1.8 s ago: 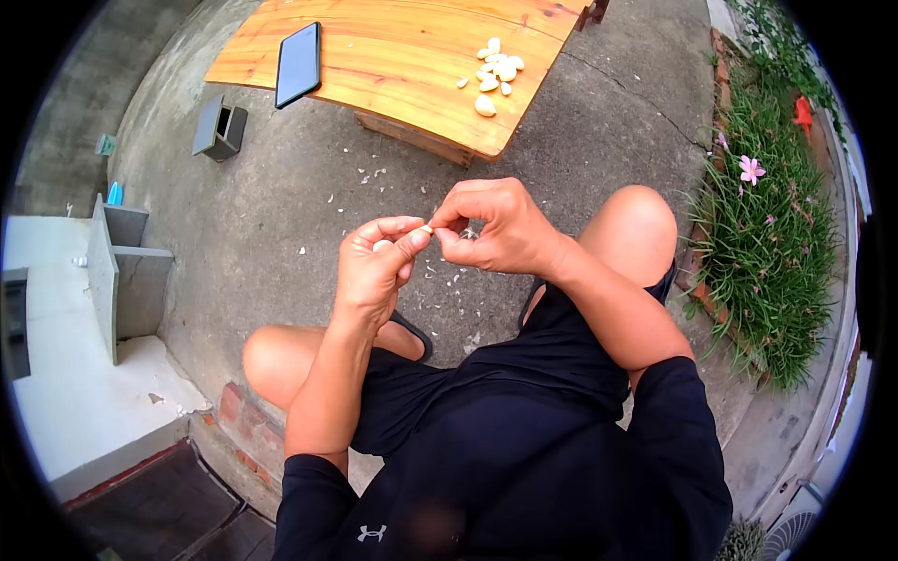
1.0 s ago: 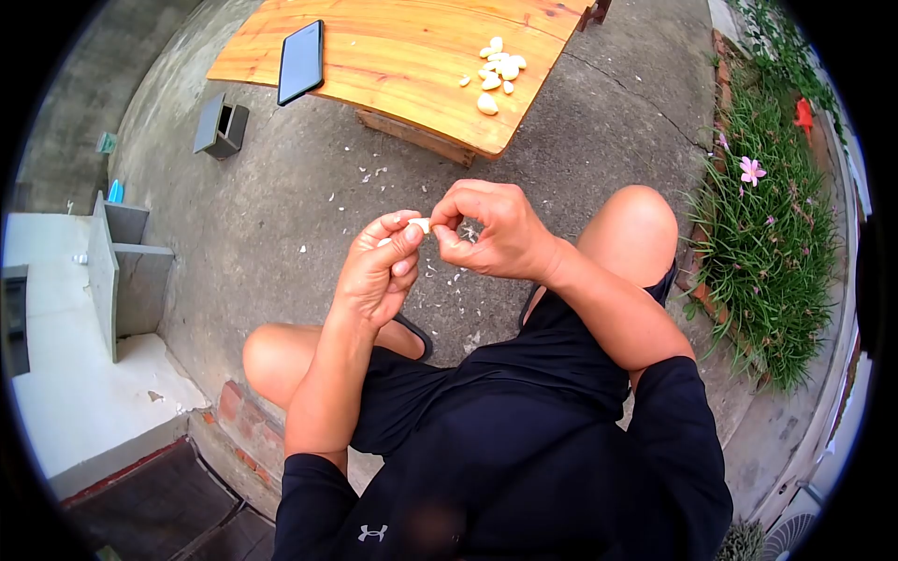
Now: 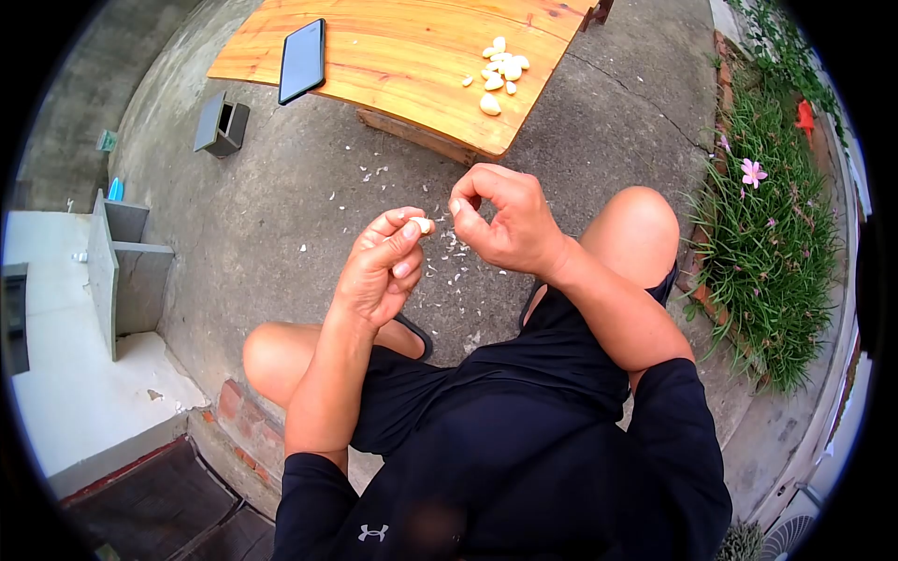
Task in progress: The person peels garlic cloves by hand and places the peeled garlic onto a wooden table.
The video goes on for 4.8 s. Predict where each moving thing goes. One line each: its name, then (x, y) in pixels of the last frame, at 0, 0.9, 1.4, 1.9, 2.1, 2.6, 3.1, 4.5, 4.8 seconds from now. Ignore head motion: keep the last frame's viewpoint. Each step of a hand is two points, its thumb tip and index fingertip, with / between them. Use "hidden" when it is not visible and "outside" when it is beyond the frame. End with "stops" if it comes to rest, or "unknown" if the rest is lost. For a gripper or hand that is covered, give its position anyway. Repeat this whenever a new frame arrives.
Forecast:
small garlic clove: (422, 224) (422, 230) (426, 224) (422, 224) (419, 222) (420, 222) (471, 114) hidden hidden
left hand: (414, 227)/(417, 214) (416, 229)/(413, 221) (420, 227)/(423, 215) (419, 225)/(424, 204) (415, 224)/(420, 209) (410, 217)/(412, 231) (397, 211)/(417, 213) (330, 195)/(375, 165) (316, 196)/(360, 164)
right hand: (457, 209)/(462, 202) (447, 238)/(447, 233) (444, 228)/(451, 222) (459, 209)/(465, 206) (451, 208)/(458, 203) (430, 234)/(423, 220) (486, 121)/(488, 113) unknown

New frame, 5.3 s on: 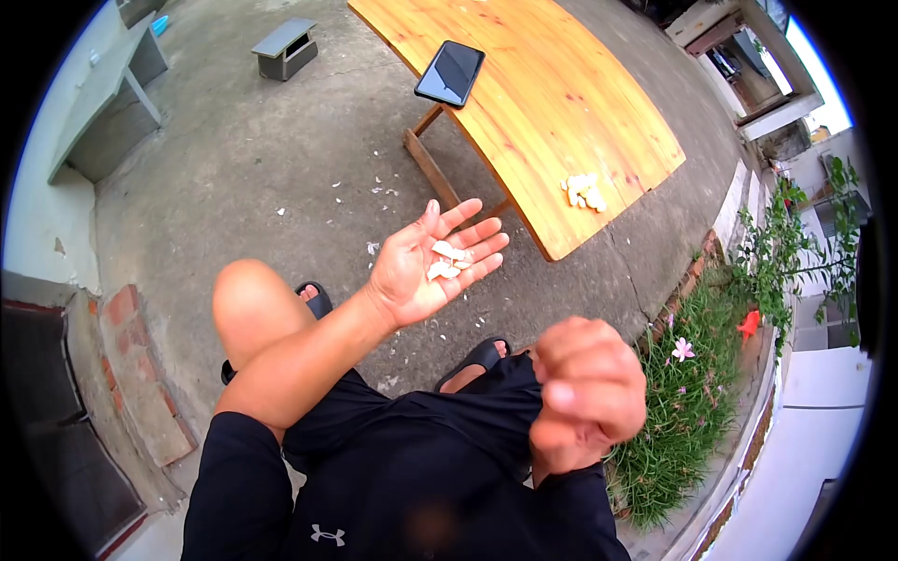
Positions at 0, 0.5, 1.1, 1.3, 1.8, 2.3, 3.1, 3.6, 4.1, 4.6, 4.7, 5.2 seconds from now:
small garlic clove: (443, 250) (453, 269) (489, 268) (488, 272) (483, 281) (483, 276) (480, 272) (481, 272) (482, 277) (481, 279) (481, 280) (482, 271)
left hand: (431, 200)/(481, 204) (458, 229)/(487, 244) (485, 269)/(486, 267) (484, 271)/(481, 267) (479, 285)/(478, 280) (477, 272)/(485, 268) (475, 270)/(484, 263) (473, 269)/(482, 261) (479, 274)/(486, 268) (480, 275)/(487, 269) (479, 277)/(487, 271) (476, 269)/(484, 259)
right hand: (522, 387)/(548, 379) (480, 281)/(476, 270) (493, 276)/(493, 266) (493, 279)/(493, 269) (484, 289)/(487, 286) (492, 281)/(494, 278) (512, 278)/(515, 272) (492, 286)/(495, 278) (489, 289)/(495, 288) (490, 286)/(498, 287) (493, 284)/(498, 286) (491, 284)/(494, 273)

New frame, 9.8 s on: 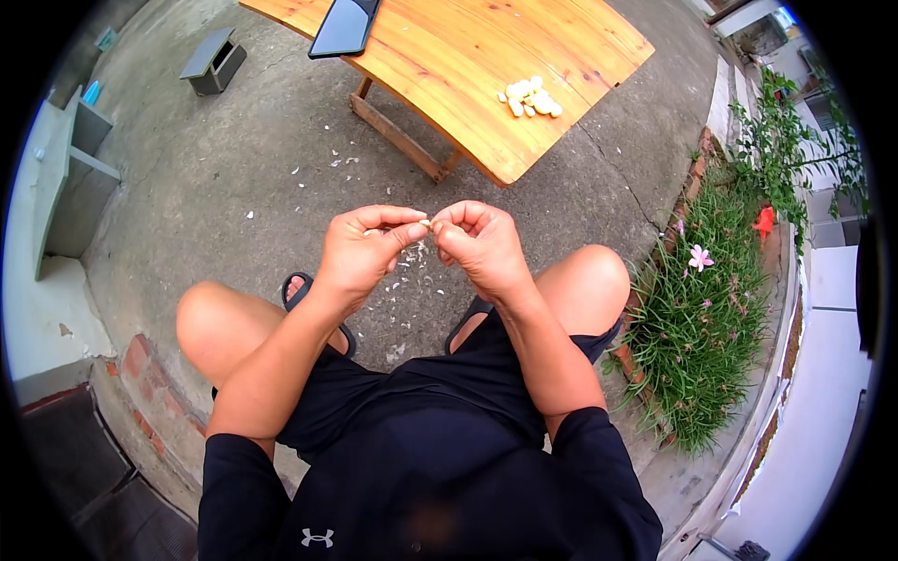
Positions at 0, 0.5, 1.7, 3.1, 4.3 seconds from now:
small garlic clove: (425, 223) (414, 211) (426, 222) (419, 215) (410, 213)
left hand: (419, 228)/(421, 218) (408, 217)/(414, 212) (426, 232)/(426, 226) (412, 216)/(417, 206) (401, 212)/(406, 203)

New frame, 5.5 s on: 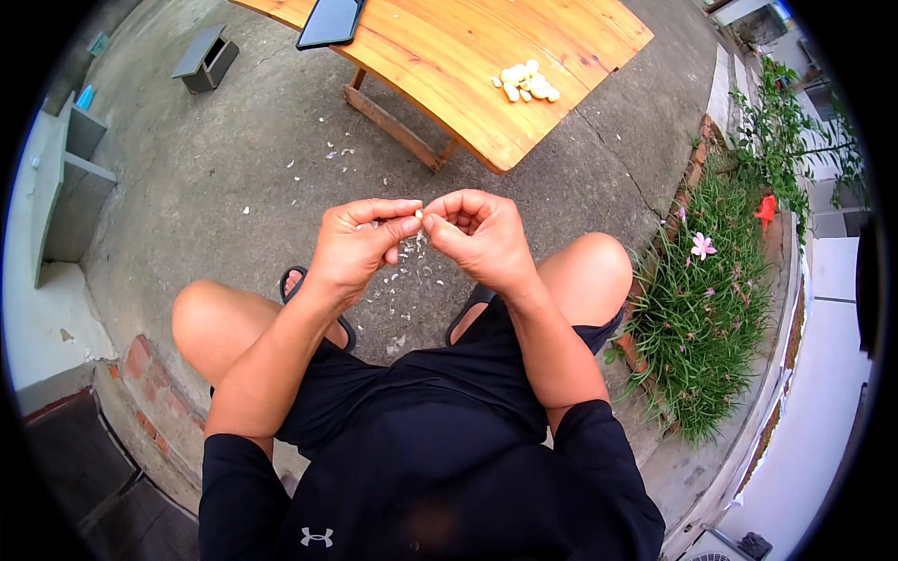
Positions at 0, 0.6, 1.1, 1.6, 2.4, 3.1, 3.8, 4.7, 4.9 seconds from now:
handful of unpeeled garlic cloves: hidden hidden (363, 224) (364, 223) (378, 256) (369, 224) (375, 233) stops
right hand: (428, 221)/(426, 218) (429, 223)/(429, 219) (424, 223)/(427, 220) (427, 222)/(436, 218) (431, 217)/(437, 213) (424, 223)/(425, 212) (436, 210)/(432, 217) (432, 200)/(433, 219) (430, 200)/(435, 222)

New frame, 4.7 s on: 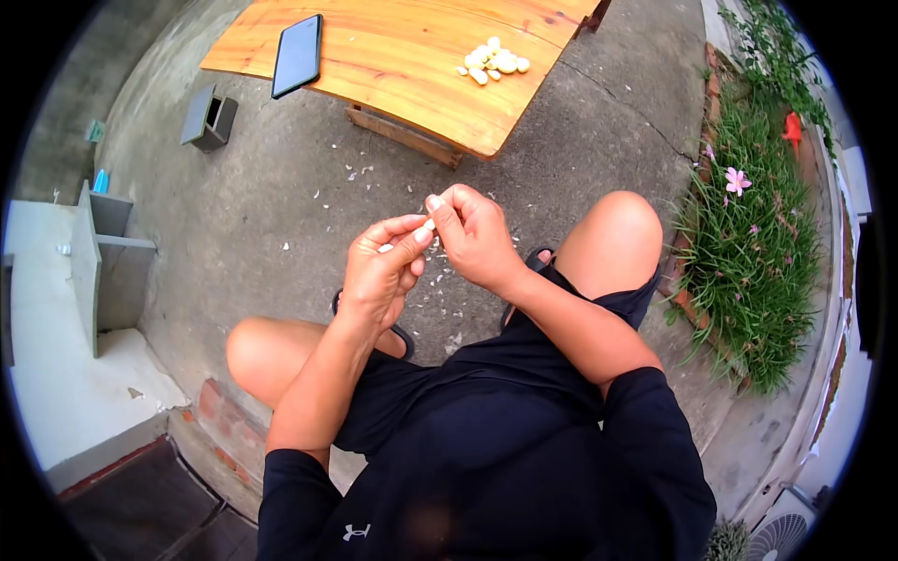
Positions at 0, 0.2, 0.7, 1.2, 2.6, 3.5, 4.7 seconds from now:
right hand: (428, 202)/(437, 220) (425, 204)/(438, 223) (429, 201)/(430, 233) (436, 221)/(438, 218) (431, 221)/(433, 227) (434, 226)/(433, 230) (436, 231)/(435, 224)

